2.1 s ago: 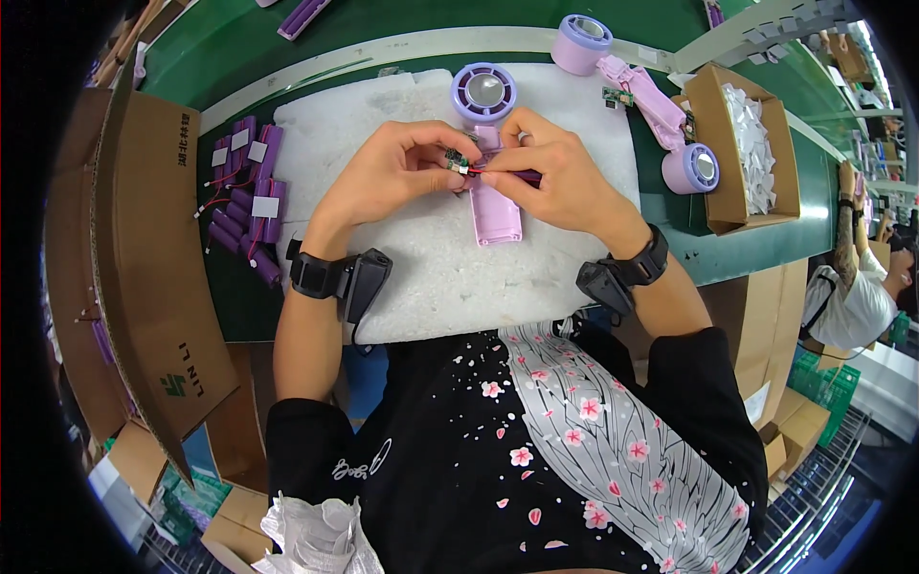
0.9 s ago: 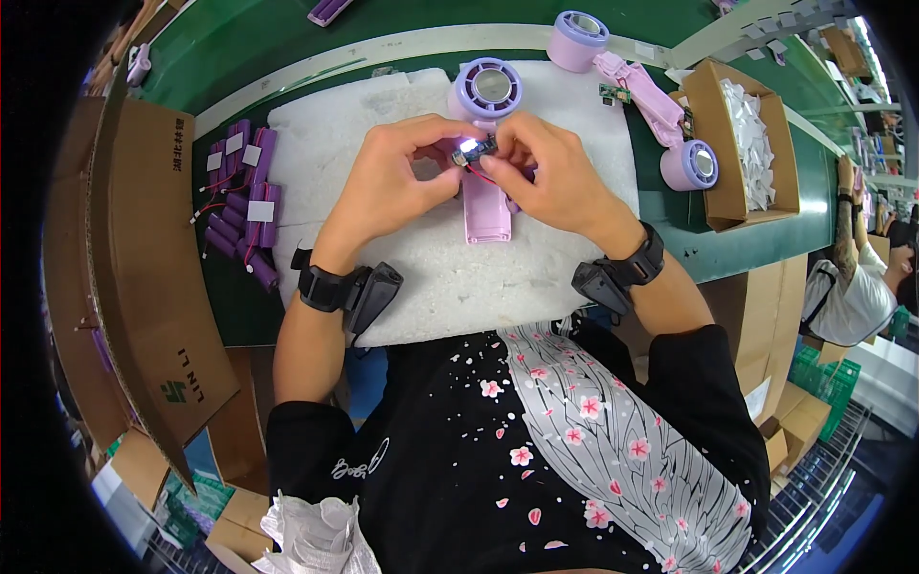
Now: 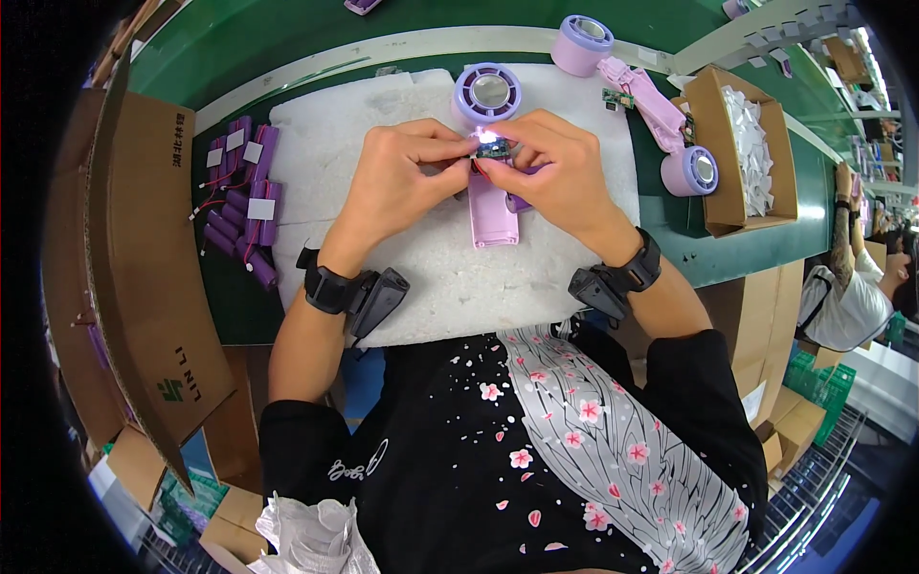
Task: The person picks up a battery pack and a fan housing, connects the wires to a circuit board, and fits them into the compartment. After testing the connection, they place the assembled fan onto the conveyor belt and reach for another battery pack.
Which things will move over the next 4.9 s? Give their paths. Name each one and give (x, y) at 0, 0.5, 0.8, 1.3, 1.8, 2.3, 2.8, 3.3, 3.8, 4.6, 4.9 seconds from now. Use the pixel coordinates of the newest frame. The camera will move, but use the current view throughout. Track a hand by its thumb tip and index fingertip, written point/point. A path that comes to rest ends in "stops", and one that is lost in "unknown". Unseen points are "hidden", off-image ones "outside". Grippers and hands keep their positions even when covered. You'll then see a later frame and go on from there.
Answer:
small green circuit board: (492, 148) (489, 145) (487, 149) (480, 163) (482, 165) (481, 165) (477, 167) (488, 161) (480, 162) (474, 161) (487, 153)
left hand: (458, 163)/(470, 145) (475, 169)/(479, 134) (469, 181)/(475, 133) (463, 186)/(472, 143) (465, 187)/(477, 146) (464, 186)/(474, 145) (466, 191)/(473, 152) (470, 169)/(486, 142) (459, 171)/(487, 150) (454, 178)/(475, 153) (471, 169)/(493, 144)
right hand: (487, 166)/(490, 132) (491, 155)/(496, 129) (494, 155)/(494, 138) (487, 170)/(486, 152) (488, 172)/(490, 155) (486, 171)/(487, 153) (485, 173)/(482, 148) (490, 164)/(490, 144) (521, 182)/(522, 158) (541, 204)/(544, 186) (556, 204)/(559, 186)

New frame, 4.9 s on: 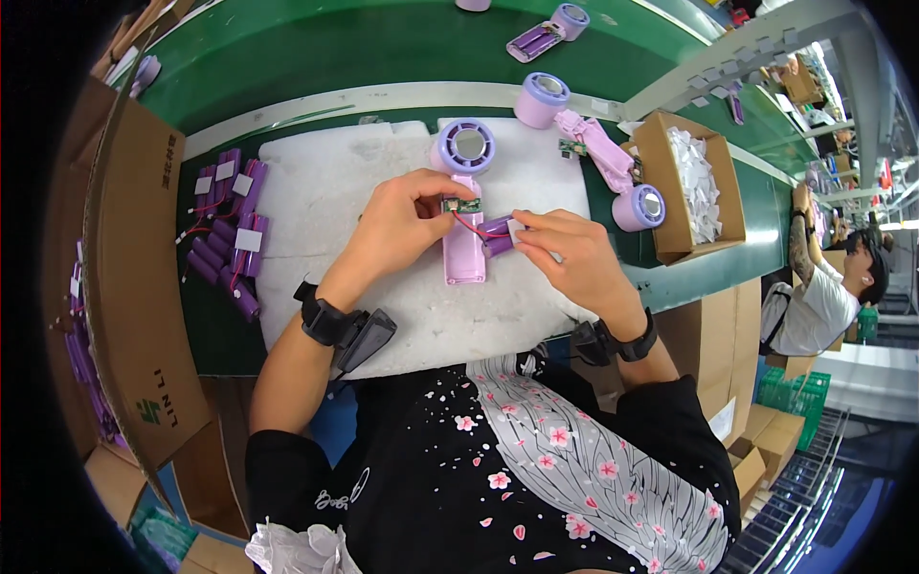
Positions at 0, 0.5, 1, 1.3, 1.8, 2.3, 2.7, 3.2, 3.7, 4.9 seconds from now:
purple and pink fan housing: (464, 197) (464, 197) (464, 197) (464, 197) (464, 197) (464, 197) (454, 206) (455, 211) stops
purple battery pack with wires: (504, 234) (500, 218) (499, 219) (506, 220) (506, 220) (499, 263) (490, 273) (471, 282) (456, 269) (450, 262)
right hand: (522, 250)/(524, 234) (521, 244)/(522, 236) (526, 231)/(533, 226) (553, 204)/(558, 203) (523, 233)/(518, 194) (493, 275)/(479, 242) (502, 318)/(466, 240) (485, 314)/(462, 242) (473, 299)/(459, 246) (477, 286)/(477, 258)

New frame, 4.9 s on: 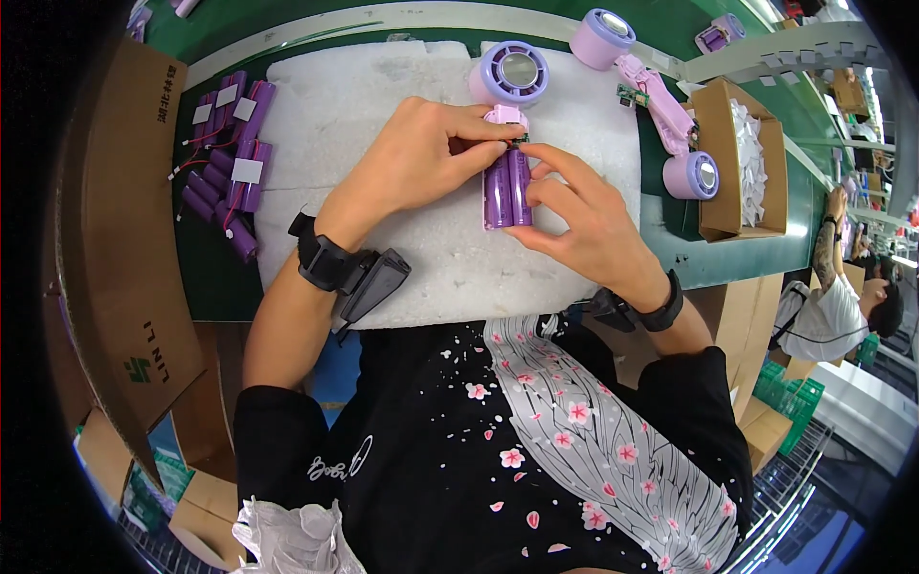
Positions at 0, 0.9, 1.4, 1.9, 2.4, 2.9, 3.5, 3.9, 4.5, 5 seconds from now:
purple and pink fan housing: (508, 129) (511, 124) (517, 114) (503, 125) (494, 135) outside stops
purple battery pack with wires: (505, 188) (552, 181) (603, 164) (553, 192) (472, 208) hidden hidden hidden hidden hidden
small green circuit board: (515, 139) (516, 133) (520, 120) (491, 139) (488, 144) hidden hidden hidden hidden hidden
purple and pink fan housing: (632, 69) (632, 69) (632, 69) (632, 69) (632, 69) (632, 69) (547, 102) (535, 133) (524, 100) (552, 85)
purple battery pack with wires: (251, 110) (251, 110) (251, 110) (251, 110) (251, 110) (251, 110) (251, 110) (216, 110) (211, 75) (468, 110)
small green circuit board: (632, 96) (632, 96) (632, 96) (632, 96) (632, 96) (589, 106) (529, 124) (500, 154) (480, 121) hidden
white adhesive backing paper: (244, 109) (244, 109) (244, 109) (244, 109) (244, 109) (244, 109) hidden hidden hidden (451, 116)
left hand: (487, 146)/(511, 126) (508, 179)/(527, 124) (514, 162)/(528, 108) (486, 181)/(503, 123) (479, 188)/(503, 127) (406, 128)/(413, 99) (291, 112)/(268, 79) (264, 104)/(255, 67) (223, 34)/outside (480, 47)/(476, 35)
right hand: (518, 226)/(525, 192) (524, 214)/(539, 145) (533, 179)/(541, 131) (507, 149)/(516, 146) (499, 236)/(498, 169) (546, 52)/outside (545, 76)/(570, 25) (539, 109)/(566, 59) (532, 105)/(566, 36) (538, 120)/(538, 75)

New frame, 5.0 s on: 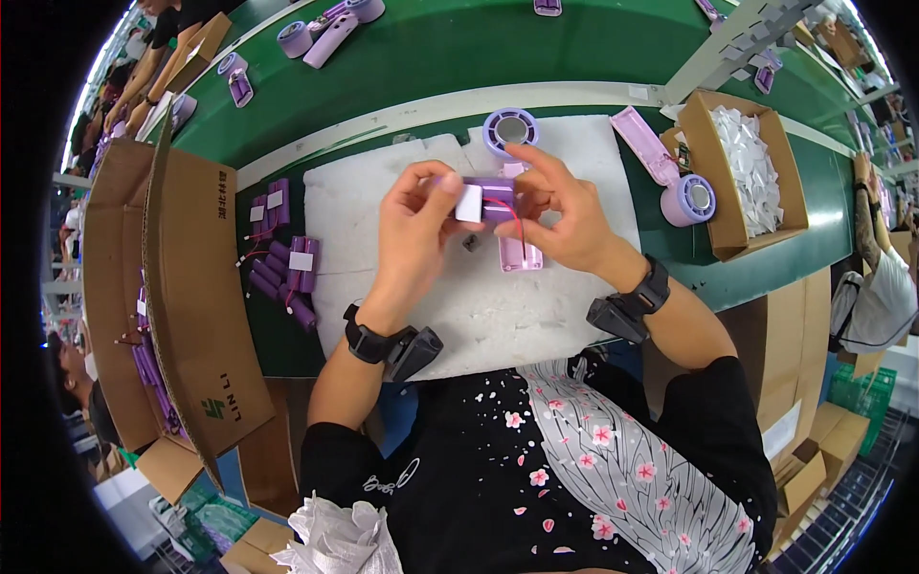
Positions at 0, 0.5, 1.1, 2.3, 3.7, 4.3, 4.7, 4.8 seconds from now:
purple battery pack with wires: (478, 199) (493, 195) (492, 201) (500, 200) (481, 192) (491, 202) stops
white adhesive backing paper: (470, 202) (488, 197) (487, 202) (492, 203) (487, 204) hidden hidden hidden
left hand: (452, 177)/(452, 162) (491, 224)/(490, 174) (496, 229)/(495, 177) (483, 212)/(497, 174) (471, 199)/(494, 157) (499, 237)/(499, 177) (502, 238)/(504, 186) (502, 240)/(503, 188)
right hand: (501, 219)/(497, 185) (524, 193)/(509, 181) (528, 181)/(520, 187) (551, 168)/(530, 163) (523, 193)/(524, 189) (506, 225)/(509, 217) (516, 221)/(509, 214) (515, 220)/(512, 214)

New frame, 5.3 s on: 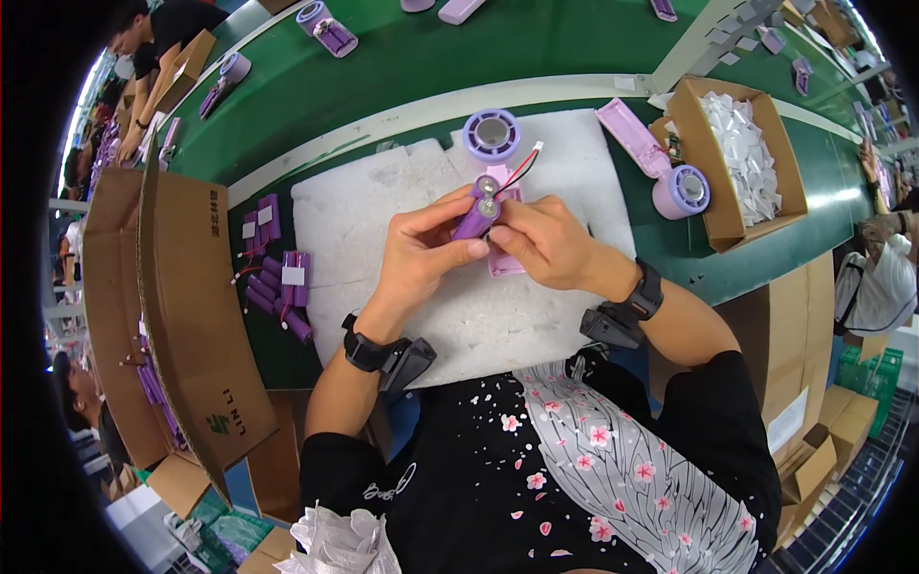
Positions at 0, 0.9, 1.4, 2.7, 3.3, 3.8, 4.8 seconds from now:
purple battery pack with wires: (478, 211) (440, 173) (464, 206) (548, 176) (505, 224) (507, 226) (506, 232)
small green circuit board: hidden (496, 195) hidden (471, 221) (467, 225) stops
left hand: (479, 251)/(477, 195) (436, 193)/(439, 145) (436, 203)/(454, 160) (466, 231)/(461, 197) (463, 230)/(469, 212) (462, 238)/(472, 212) (473, 241)/(473, 229)
right hand: (489, 237)/(489, 229) (549, 184)/(552, 193) (550, 162)/(508, 141) (589, 130)/(553, 129) (490, 227)/(484, 210) (488, 228)/(486, 216) (502, 243)/(493, 224)

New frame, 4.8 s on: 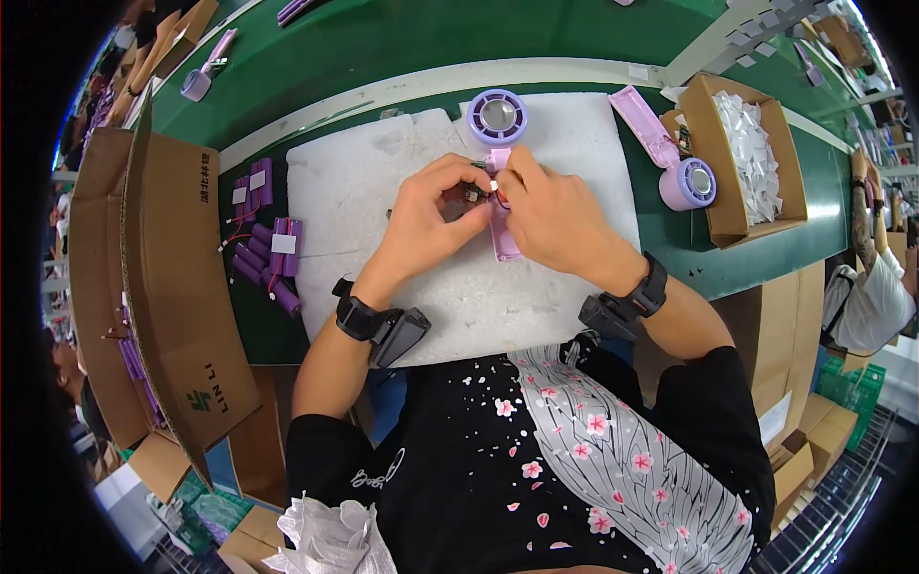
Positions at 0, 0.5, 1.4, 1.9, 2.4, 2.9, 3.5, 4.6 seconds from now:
purple battery pack with wires: (523, 195) (523, 198) (541, 189) (540, 191) (539, 192) (540, 198) (545, 192) (529, 213)
small green circuit board: (475, 187) (473, 186) (470, 185) (469, 182) (475, 178) (478, 185) (481, 178) (496, 175)
left hand: (487, 202)/(488, 189) (486, 183)/(486, 184) (478, 207)/(483, 177) (477, 205)/(477, 169) (476, 206)/(469, 172) (480, 212)/(476, 182) (481, 208)/(478, 179) (475, 195)/(484, 169)
right hand: (517, 207)/(508, 186) (501, 206)/(501, 184) (508, 195)/(499, 183) (506, 197)/(498, 186) (506, 199)/(502, 187) (510, 202)/(506, 192) (512, 194)/(511, 185) (496, 193)/(500, 159)

